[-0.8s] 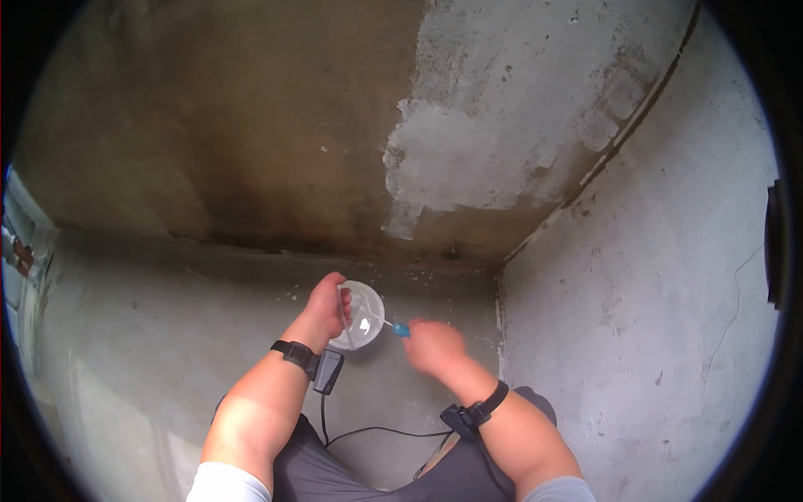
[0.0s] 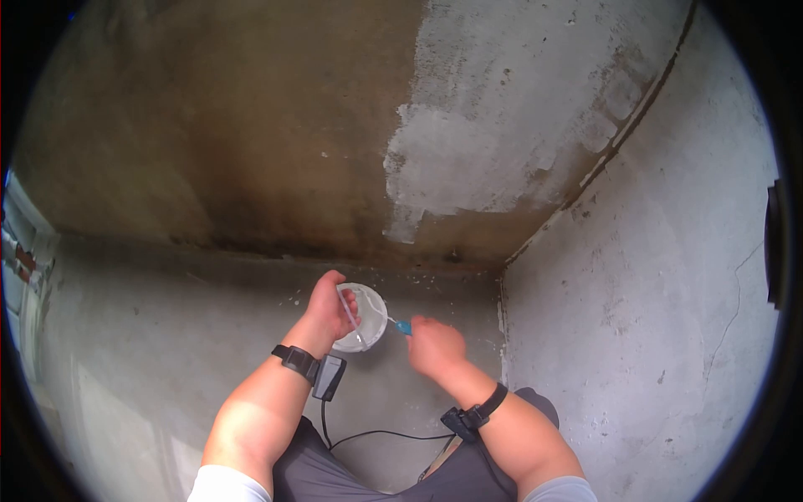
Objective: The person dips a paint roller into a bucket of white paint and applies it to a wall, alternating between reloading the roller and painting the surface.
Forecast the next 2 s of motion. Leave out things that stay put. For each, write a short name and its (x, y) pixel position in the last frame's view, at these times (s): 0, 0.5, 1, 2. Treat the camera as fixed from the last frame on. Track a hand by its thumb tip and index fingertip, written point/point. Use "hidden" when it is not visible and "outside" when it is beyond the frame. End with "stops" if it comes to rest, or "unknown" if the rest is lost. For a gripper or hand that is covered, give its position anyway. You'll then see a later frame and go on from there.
small white paint bucket: (359, 318) (358, 314) (350, 313) (340, 307)
left hand: (344, 275)/(354, 289) (341, 272)/(350, 286) (331, 268)/(342, 282) (320, 264)/(324, 276)
right hand: (415, 338)/(422, 334) (418, 338)/(425, 333) (414, 340)/(422, 334) (410, 327)/(406, 339)

